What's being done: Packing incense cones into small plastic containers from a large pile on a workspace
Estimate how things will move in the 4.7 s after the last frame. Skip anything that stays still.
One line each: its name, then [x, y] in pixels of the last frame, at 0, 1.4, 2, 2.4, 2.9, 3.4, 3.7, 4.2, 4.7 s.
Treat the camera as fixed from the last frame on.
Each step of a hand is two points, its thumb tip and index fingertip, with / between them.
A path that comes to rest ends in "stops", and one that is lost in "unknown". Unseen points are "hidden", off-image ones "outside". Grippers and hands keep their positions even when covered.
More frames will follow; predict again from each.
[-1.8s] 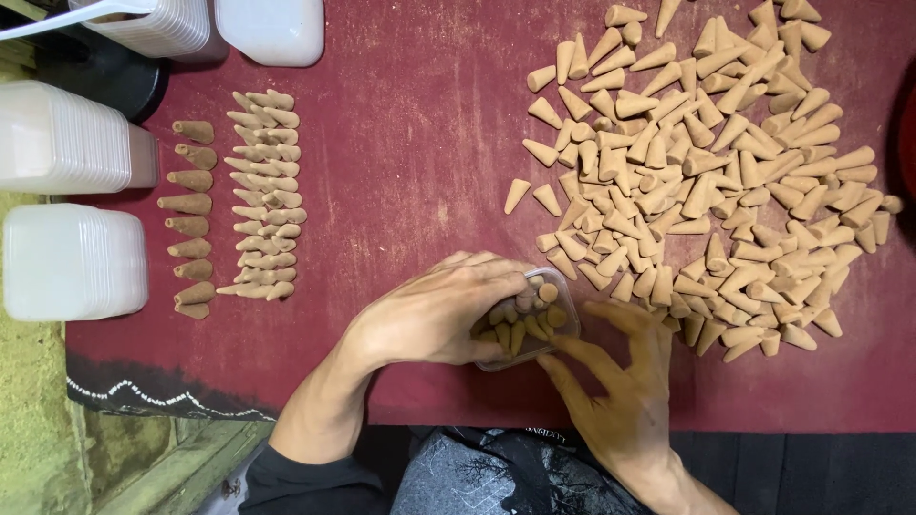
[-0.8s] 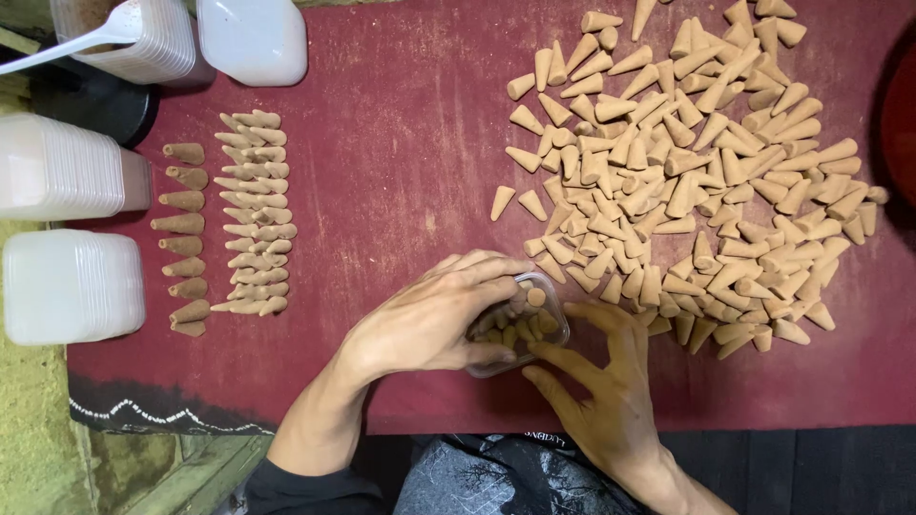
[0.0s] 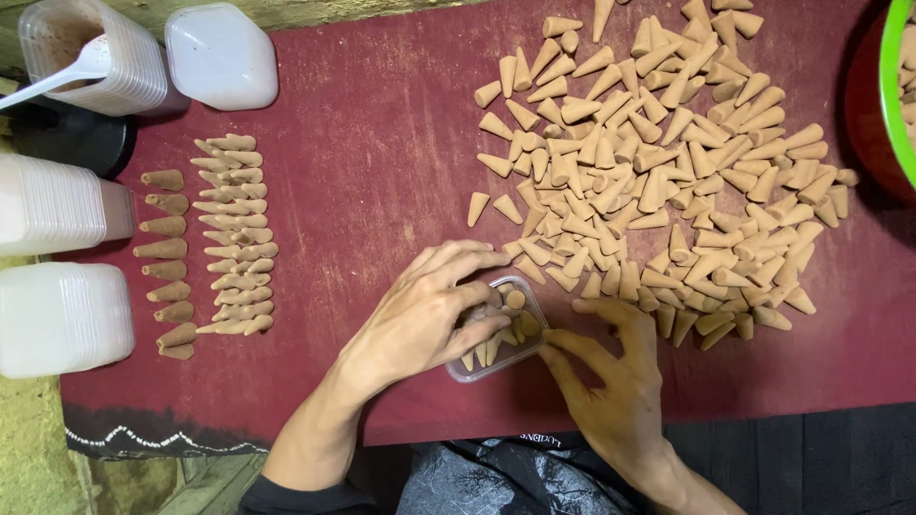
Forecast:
tan incense cone: hidden hidden hidden hidden hidden [716, 189] [752, 211] [547, 301] [489, 305]
left hand: [508, 323]/[499, 301] [507, 324]/[510, 308] [554, 319]/[552, 298] [635, 262]/[629, 241] [689, 213]/[691, 190] [703, 200]/[711, 184] [725, 210]/[720, 204] [506, 305]/[508, 286] [480, 330]/[484, 310]
right hand: [545, 347]/[548, 333] [527, 365]/[536, 337] [613, 342]/[620, 322] [718, 247]/[730, 234] [734, 196]/[731, 180] [720, 205]/[722, 180] [746, 224]/[761, 200] [555, 313]/[546, 292] [497, 326]/[491, 305]

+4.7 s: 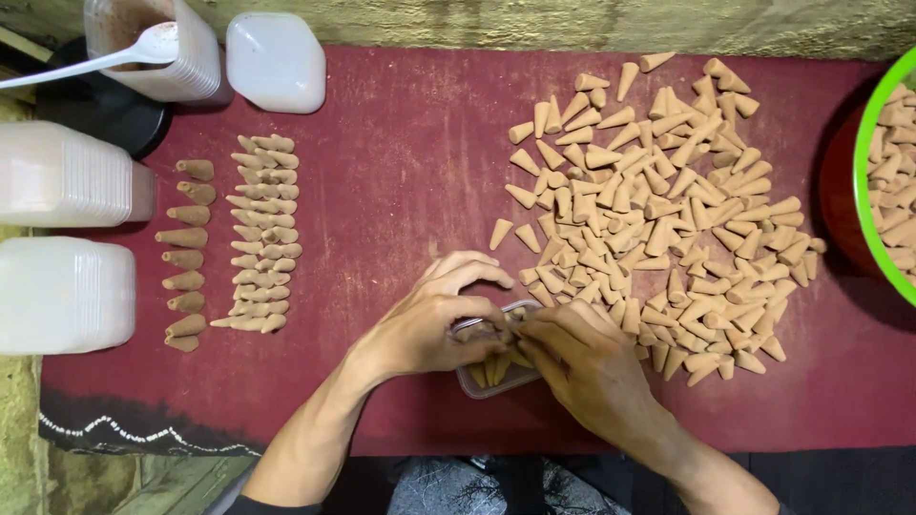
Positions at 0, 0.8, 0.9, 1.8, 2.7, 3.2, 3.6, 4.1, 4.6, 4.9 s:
left hand: [502, 348]/[509, 329] [513, 350]/[508, 337] [512, 350]/[506, 336] [611, 349]/[601, 333] [664, 283]/[666, 242] [674, 278]/[663, 238] [666, 313]/[667, 263] [560, 340]/[559, 316] [537, 432]/[546, 383] [530, 416]/[527, 381]
right hand: [520, 345]/[517, 324] [521, 347]/[514, 323] [519, 351]/[514, 326] [651, 331]/[660, 324] [721, 261]/[723, 238] [709, 246]/[725, 220] [702, 246]/[705, 233] [666, 320]/[657, 302] [554, 370]/[553, 352] [549, 373]/[543, 352]

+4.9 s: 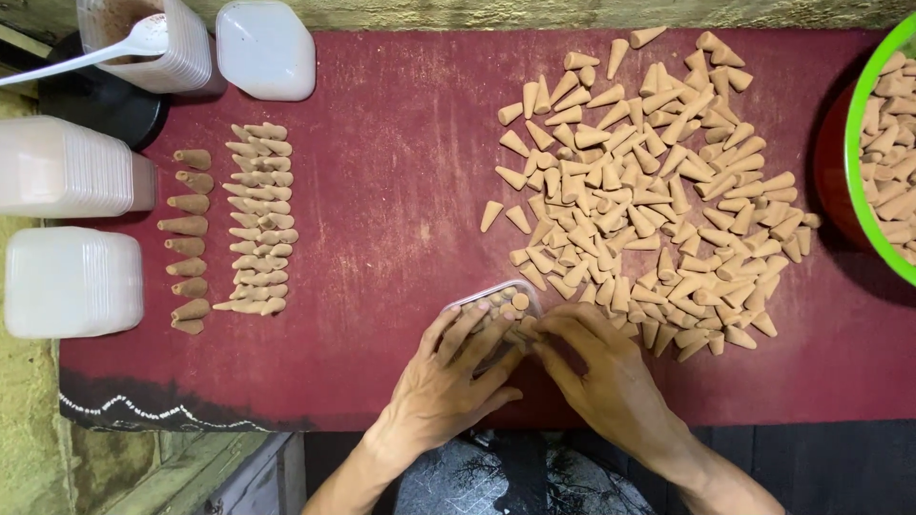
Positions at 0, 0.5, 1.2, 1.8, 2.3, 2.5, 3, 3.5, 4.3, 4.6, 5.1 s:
left hand: [521, 387]/[517, 354] [527, 397]/[529, 346] [513, 381]/[512, 344] [522, 398]/[515, 352] [523, 396]/[523, 346] [519, 389]/[522, 348] [518, 386]/[513, 346] [503, 375]/[487, 346] [489, 389]/[484, 340] [483, 388]/[476, 352] [498, 379]/[495, 364]
right hand: [537, 346]/[531, 326] [541, 339]/[536, 319] [517, 344]/[514, 326] [535, 355]/[504, 324] [542, 343]/[514, 327] [537, 340]/[524, 333] [531, 353]/[519, 333] [524, 359]/[513, 346] [509, 369]/[497, 363] [534, 360]/[494, 363] [540, 350]/[527, 328]

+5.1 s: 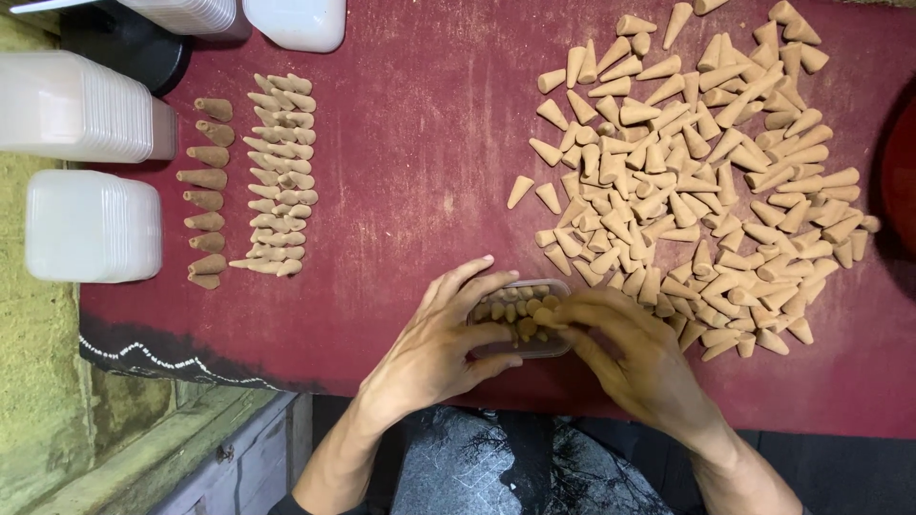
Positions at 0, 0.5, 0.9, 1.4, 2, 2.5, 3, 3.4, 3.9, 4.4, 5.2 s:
left hand: [517, 364]/[514, 347] [480, 351]/[496, 347] [476, 353]/[492, 359] [487, 382]/[494, 307] [492, 372]/[483, 287] [487, 368]/[485, 289] [487, 373]/[481, 292] stops
right hand: [563, 338]/[552, 314] [548, 348]/[548, 330] [560, 341]/[556, 329] [521, 353]/[512, 335] [511, 353]/[504, 353] [521, 349]/[500, 330] [521, 357]/[498, 334] [494, 355]/[477, 336] [504, 352]/[487, 335] [498, 352]/[483, 341] [494, 343]/[469, 318]

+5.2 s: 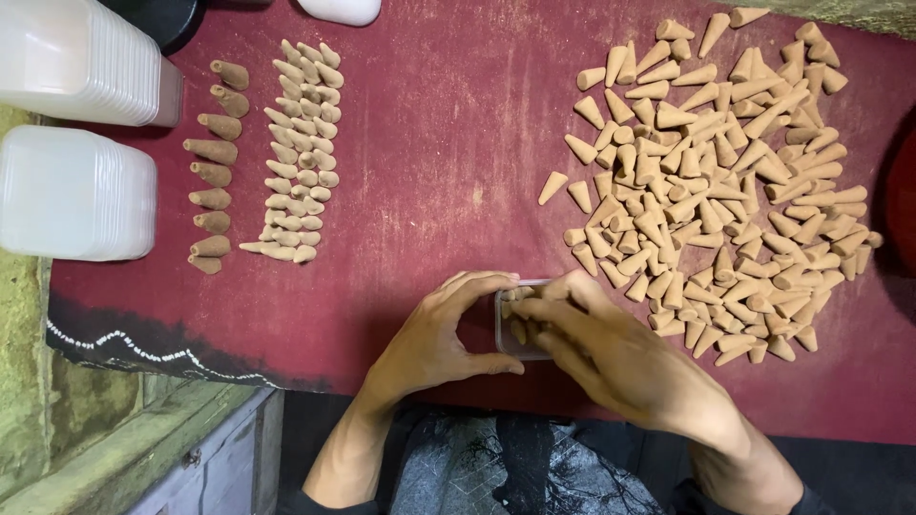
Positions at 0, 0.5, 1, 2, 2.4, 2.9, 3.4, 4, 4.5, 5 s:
small tan incense cone: [520, 330] [538, 332] [515, 338] [510, 334] [501, 333] [331, 310] [260, 281] [245, 268] stops
slim pale incense cone: [305, 253] [305, 253] [305, 253] [305, 253] [305, 253] [305, 253] [305, 253] [305, 253] [308, 259] [338, 270]
left hand: [523, 374]/[516, 287] [524, 375]/[513, 281] [520, 372]/[510, 280] [515, 374]/[506, 279] [505, 383]/[497, 278] [284, 316]/[258, 309] [247, 302]/[225, 296] [238, 290]/[217, 283] [248, 288]/[211, 273] [228, 272]/[216, 268]
right hand: [540, 339]/[510, 313] [540, 344]/[535, 320] [522, 351]/[511, 337] [519, 353]/[505, 332] [514, 351]/[509, 328] [325, 333]/[320, 315] [262, 302]/[237, 277] [273, 278]/[267, 262] [311, 276]/[301, 254] [342, 279]/[341, 261]

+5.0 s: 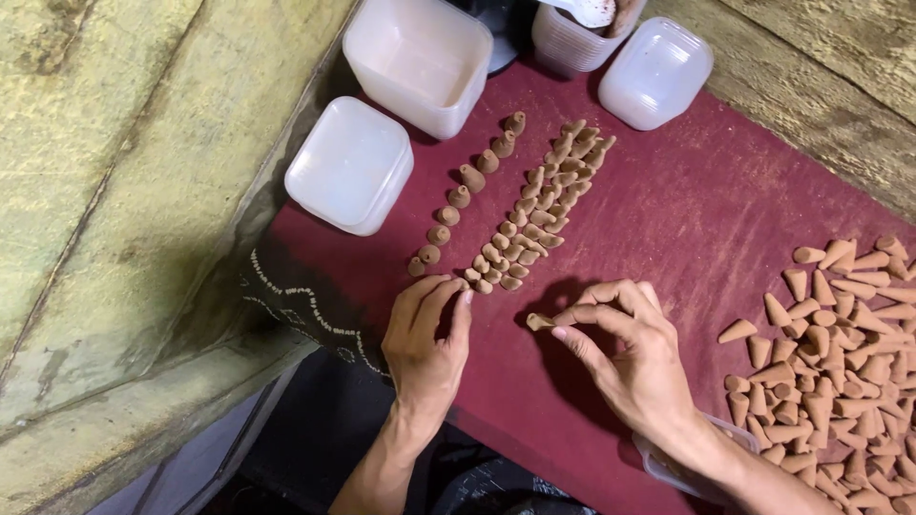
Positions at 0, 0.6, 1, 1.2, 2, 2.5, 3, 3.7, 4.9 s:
small clear plastic container: [693, 454] [693, 454] [693, 454] [693, 454] [703, 453] [707, 453] [712, 456] [717, 457] [779, 480]
small tan incense cone: [464, 283] [508, 295] stops
slim pale incense cone: [540, 322] [597, 349] [633, 367] [702, 418] [665, 445] [664, 446] stops
left hand: [465, 289]/[458, 282] [517, 307]/[515, 295] [518, 306]/[515, 295] [536, 342]/[531, 346] [661, 469]/[682, 400] [659, 468]/[686, 407] [670, 490]/[688, 460] [677, 500]/[687, 456] [777, 475]/[794, 438]
right hand: [555, 337]/[559, 320] [625, 369]/[627, 348] [667, 391]/[668, 378] [747, 444]/[747, 437] [679, 467]/[674, 460] [674, 476]/[684, 462] [686, 500]/[690, 477] [687, 497]/[700, 475] [813, 493]/[825, 486]

